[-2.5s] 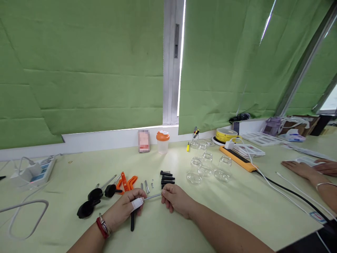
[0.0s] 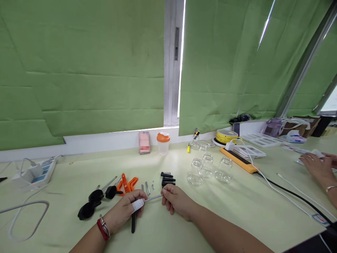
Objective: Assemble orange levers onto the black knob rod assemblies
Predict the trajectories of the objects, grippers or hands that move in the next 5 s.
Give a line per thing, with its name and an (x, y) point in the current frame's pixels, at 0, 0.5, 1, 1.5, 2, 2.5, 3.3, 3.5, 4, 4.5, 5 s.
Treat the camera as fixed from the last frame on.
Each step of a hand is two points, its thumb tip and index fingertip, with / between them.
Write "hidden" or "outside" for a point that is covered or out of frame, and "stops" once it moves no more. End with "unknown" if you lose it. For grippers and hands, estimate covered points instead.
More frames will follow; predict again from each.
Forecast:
right hand: (163, 191)/(163, 196) (162, 194)/(164, 198) (163, 193)/(164, 200) (162, 190)/(164, 201) (161, 196)/(163, 195) (161, 193)/(164, 199) (162, 192)/(164, 203) (163, 191)/(164, 203) (161, 198)/(163, 198) stops

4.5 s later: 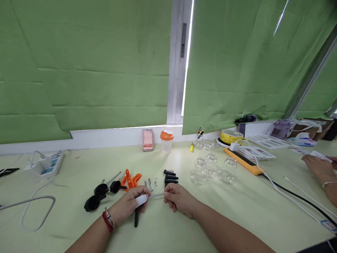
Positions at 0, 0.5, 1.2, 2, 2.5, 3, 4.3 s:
black knob rod assembly: (147, 197) (147, 197) (147, 197) (143, 200) (122, 177) (80, 186) hidden
left hand: (149, 196)/(149, 199) (149, 196)/(149, 199) (149, 196)/(149, 200) (148, 207)/(148, 202) (125, 179)/(124, 176) (82, 184)/(79, 187) unknown
right hand: (165, 195)/(166, 196) (164, 195)/(166, 196) (163, 195)/(166, 197) (167, 193)/(168, 199) (168, 195)/(168, 199) (168, 195)/(168, 201) (177, 186)/(174, 184)

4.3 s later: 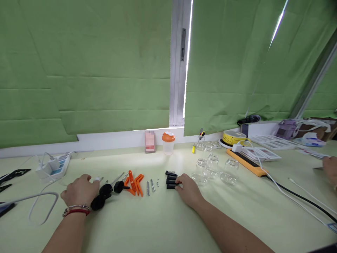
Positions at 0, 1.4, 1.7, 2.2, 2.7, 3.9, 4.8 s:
black plastic sleeve: (172, 186) (163, 204) (163, 204) (162, 203) (157, 200) (154, 203) (154, 203)
small metal spring: hidden (173, 186) (173, 186) (173, 186) (173, 186) (173, 185) (169, 193)
right hand: (179, 187)/(176, 185) (164, 209)/(163, 205) (164, 208)/(162, 205) (166, 204)/(162, 204) (164, 205)/(160, 204) (177, 188)/(172, 186) (175, 195)/(169, 198)

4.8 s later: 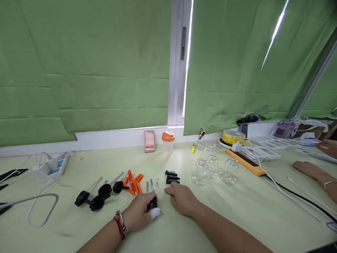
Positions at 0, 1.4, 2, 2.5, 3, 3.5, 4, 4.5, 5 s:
left hand: (158, 211)/(154, 210) (158, 210)/(153, 208) (158, 210)/(153, 209) (158, 210)/(154, 208) (157, 212)/(158, 201) stops
right hand: (174, 195)/(169, 198) (172, 191)/(167, 187) (172, 194)/(169, 192) (172, 194)/(169, 191) (172, 194)/(169, 192) (172, 195)/(169, 192) (172, 194)/(170, 191) (173, 193)/(169, 190) (175, 194)/(173, 189)

